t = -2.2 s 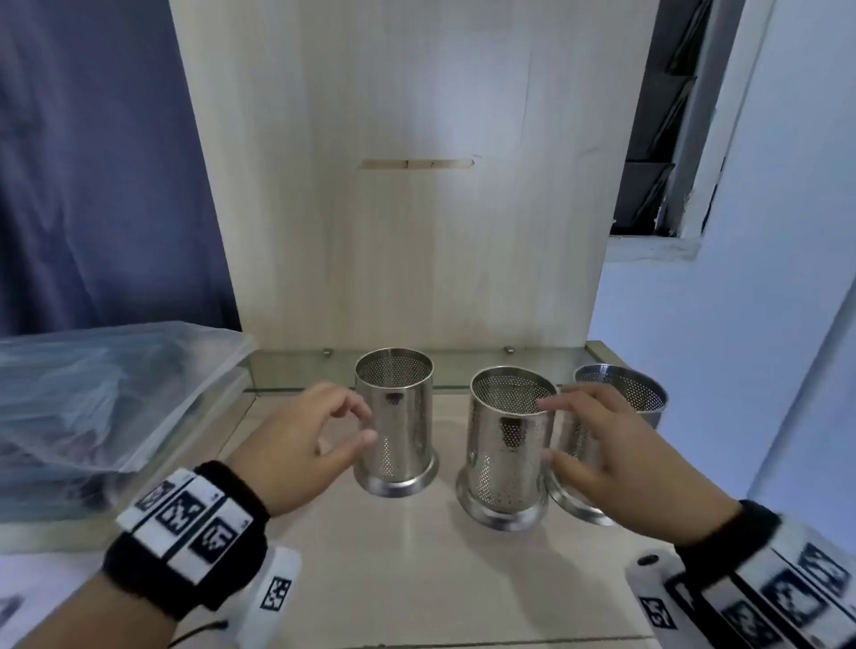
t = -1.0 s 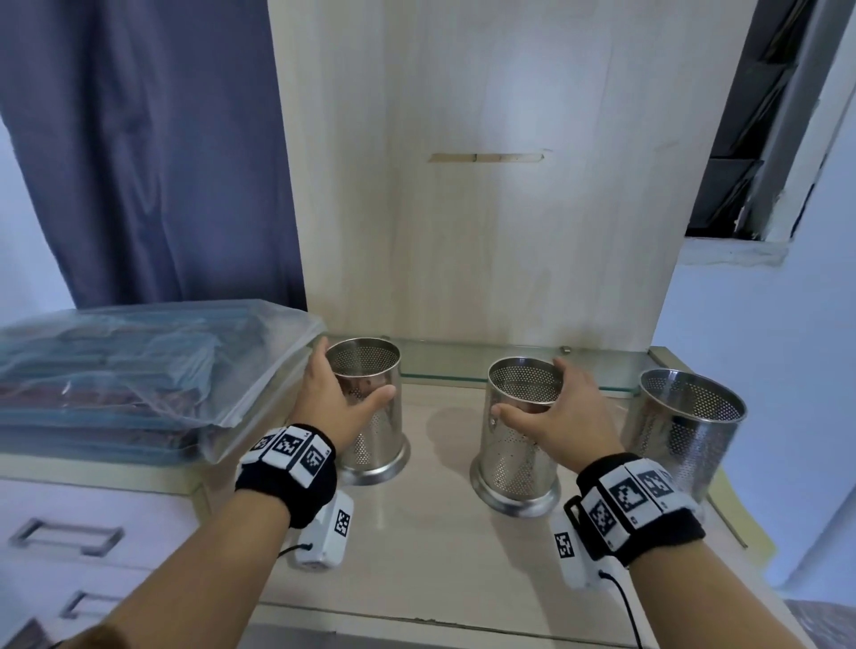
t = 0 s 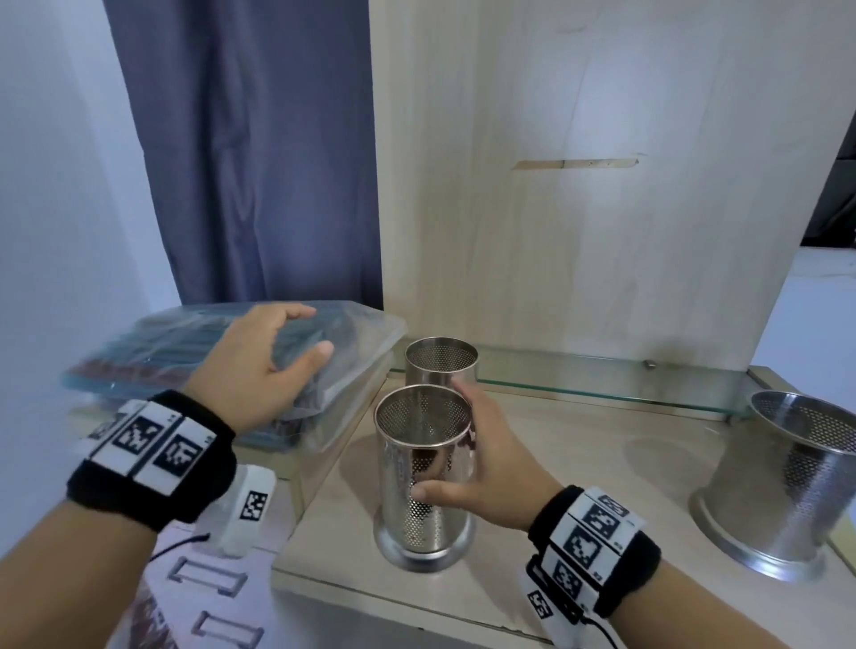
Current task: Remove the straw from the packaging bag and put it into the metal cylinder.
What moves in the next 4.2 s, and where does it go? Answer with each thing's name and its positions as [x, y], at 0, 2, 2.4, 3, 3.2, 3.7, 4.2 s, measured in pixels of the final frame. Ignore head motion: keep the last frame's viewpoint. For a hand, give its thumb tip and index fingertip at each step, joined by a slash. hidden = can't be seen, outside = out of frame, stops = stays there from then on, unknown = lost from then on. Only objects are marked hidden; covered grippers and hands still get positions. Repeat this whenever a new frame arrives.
perforated metal cylinder: [424, 475] [537, 464] stops
perforated metal cylinder: [782, 482] [782, 482] [782, 482] [782, 482] [801, 488] outside outside
clear plastic bag of straws: [234, 351] hidden [637, 428] [658, 465] [671, 468] [680, 467] [649, 466]

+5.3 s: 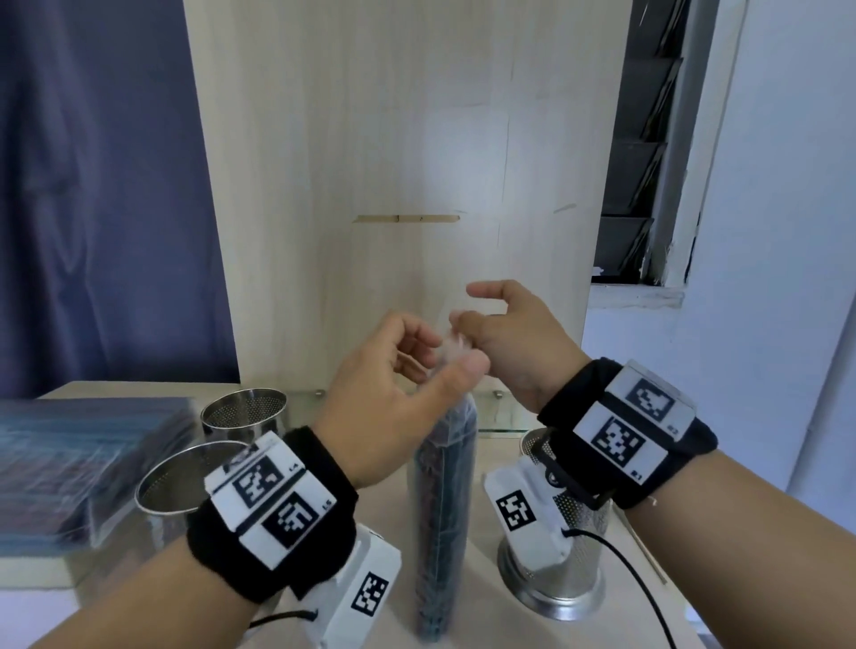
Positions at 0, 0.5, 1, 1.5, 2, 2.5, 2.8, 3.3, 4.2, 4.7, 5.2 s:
left hand: [469, 352]/[445, 348] [438, 301]/[426, 335] [421, 329]/[427, 353] [431, 324]/[415, 343] [427, 339]/[428, 363] [423, 350]/[433, 370] [430, 349]/[419, 338] [430, 334]/[436, 351] [425, 355]/[422, 320] [400, 403]/[380, 406] [403, 419]/[393, 422]
right hand: [455, 315]/[463, 296] [427, 323]/[440, 308] [427, 349]/[426, 332] [428, 348]/[429, 333] [433, 342]/[436, 368] [446, 346]/[443, 365] [443, 331]/[454, 332] [459, 336]/[432, 356] [461, 358]/[468, 303] [476, 412]/[505, 408] [480, 402]/[489, 384]

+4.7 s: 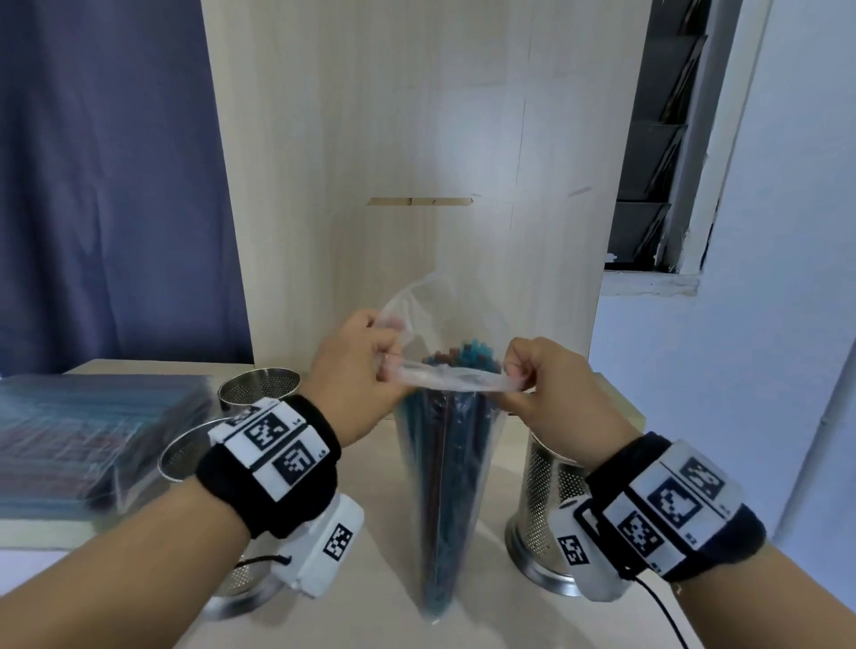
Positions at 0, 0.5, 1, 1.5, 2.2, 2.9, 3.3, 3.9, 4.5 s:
clear plastic bag of straws: [445, 468] [447, 468] [439, 475] [428, 468] [419, 475] [419, 471] [422, 473] [425, 462] [425, 450]
left hand: [412, 381]/[394, 383] [416, 397]/[406, 399] [425, 459]/[416, 365] [417, 460]/[369, 338] [406, 473]/[406, 395] [417, 495]/[413, 397] [422, 496]/[408, 397] [445, 498]/[420, 393] [447, 485]/[422, 394]
right hand: [488, 391]/[517, 387] [492, 382]/[501, 364] [457, 469]/[496, 341] [452, 454]/[479, 340] [437, 461]/[458, 344] [437, 472]/[430, 349] [439, 463]/[428, 390] [403, 467]/[468, 357] [385, 413]/[516, 316]

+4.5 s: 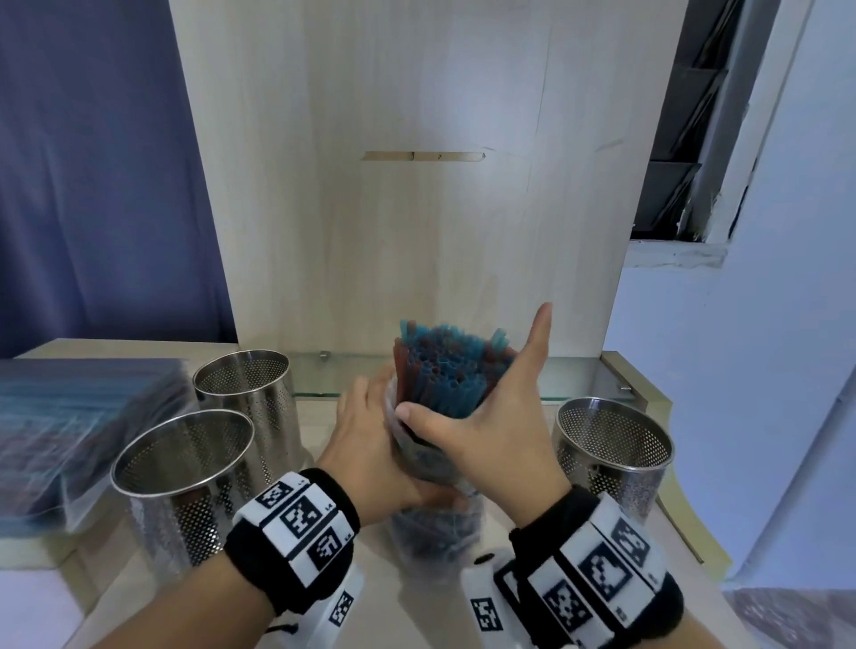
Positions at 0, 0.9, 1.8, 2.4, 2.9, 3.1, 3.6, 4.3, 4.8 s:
clear plastic bag of straws: [439, 452] [434, 427] [440, 434] [433, 443] [445, 441] [450, 442] [450, 445] [447, 452] [448, 452]
bunch of blue and red straws: hidden hidden hidden hidden hidden [502, 411] [507, 411] [511, 378] [552, 343]
left hand: [464, 490]/[430, 382] [462, 489]/[434, 380] [456, 480]/[413, 355] [423, 468]/[420, 389] [455, 491]/[425, 400] [470, 491]/[437, 412] [464, 489]/[418, 388] [462, 485]/[428, 396] [462, 479]/[429, 399]
right hand: [392, 413]/[551, 294] [389, 401]/[483, 306] [404, 380]/[487, 314] [407, 416]/[502, 307] [471, 374]/[485, 370] [462, 388]/[480, 378] [484, 380]/[485, 383] [494, 331]/[495, 327] [542, 263]/[546, 259]

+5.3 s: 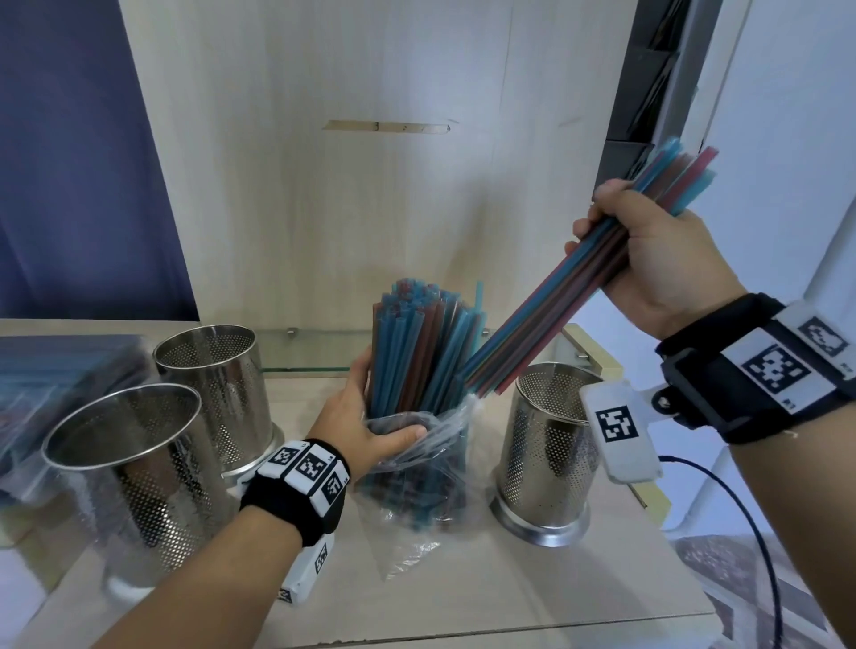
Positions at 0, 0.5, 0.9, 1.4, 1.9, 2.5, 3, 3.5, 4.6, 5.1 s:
perforated metal cylinder: [550, 454] [550, 454] [550, 454] [550, 454] [553, 455] [509, 424] [502, 415] [506, 413] stops
clear plastic bag of straws: [419, 412] [419, 412] [421, 414] [423, 411] [423, 412] [418, 392] [396, 385] [416, 387] [420, 374] [426, 375]
bunch of blue and red straws: [588, 270] [610, 312] [569, 365] [568, 373] [547, 345] stops
left hand: [422, 428]/[384, 347] [419, 425]/[381, 346] [418, 427]/[384, 348] [419, 426]/[382, 347] [417, 422]/[375, 342] [415, 418]/[379, 356] [395, 389]/[355, 353] [445, 365]/[326, 320] [427, 349]/[379, 342] [399, 315]/[366, 339]
right hand: [593, 191]/[607, 193] [584, 257]/[593, 252] [539, 314]/[539, 324] [538, 344]/[538, 347] [576, 453]/[557, 379] [498, 443]/[531, 354] [488, 430]/[542, 336] [491, 426]/[539, 338] [493, 426]/[546, 337] [494, 425]/[548, 337]

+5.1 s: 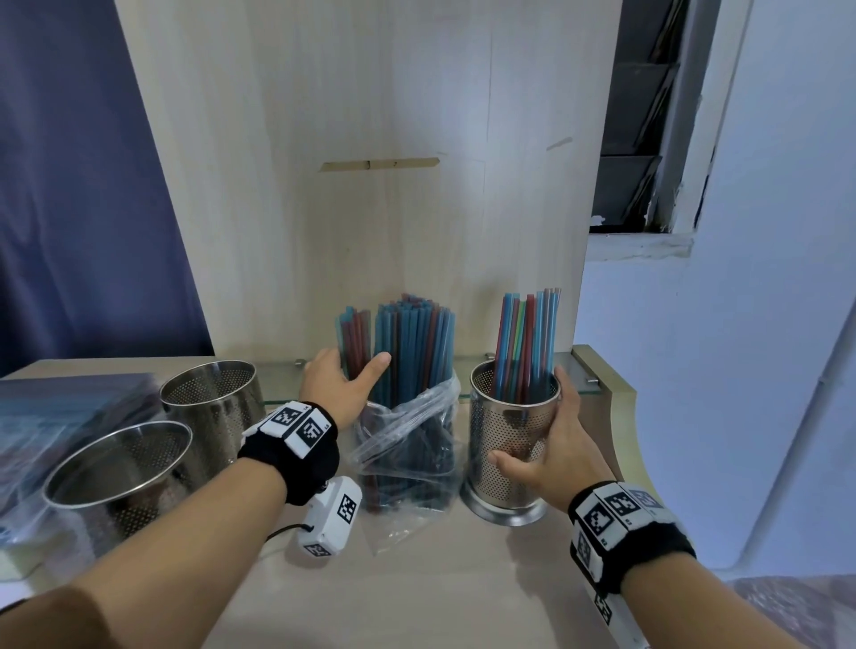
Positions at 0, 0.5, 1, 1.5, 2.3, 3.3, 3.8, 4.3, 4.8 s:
perforated metal cylinder: [510, 443] [509, 442] [510, 444] [510, 443] [509, 446] [507, 462] [506, 463] [507, 465] [509, 456]
bunch of blue and red straws: [357, 368] [358, 366] [351, 355] [302, 230] [418, 447] [505, 353] [509, 368] [492, 372] [492, 368]
left hand: [389, 347]/[361, 370] [388, 352]/[366, 348] [352, 309]/[349, 309] [281, 149]/[283, 135] [438, 390]/[440, 389] [547, 318]/[506, 303] [556, 349]/[488, 284] [512, 326]/[501, 321] [453, 330]/[359, 291]
right hand: [489, 458]/[543, 364] [489, 458]/[543, 363] [489, 460]/[543, 363] [489, 458]/[541, 362] [489, 462]/[544, 369] [487, 472]/[524, 378] stops

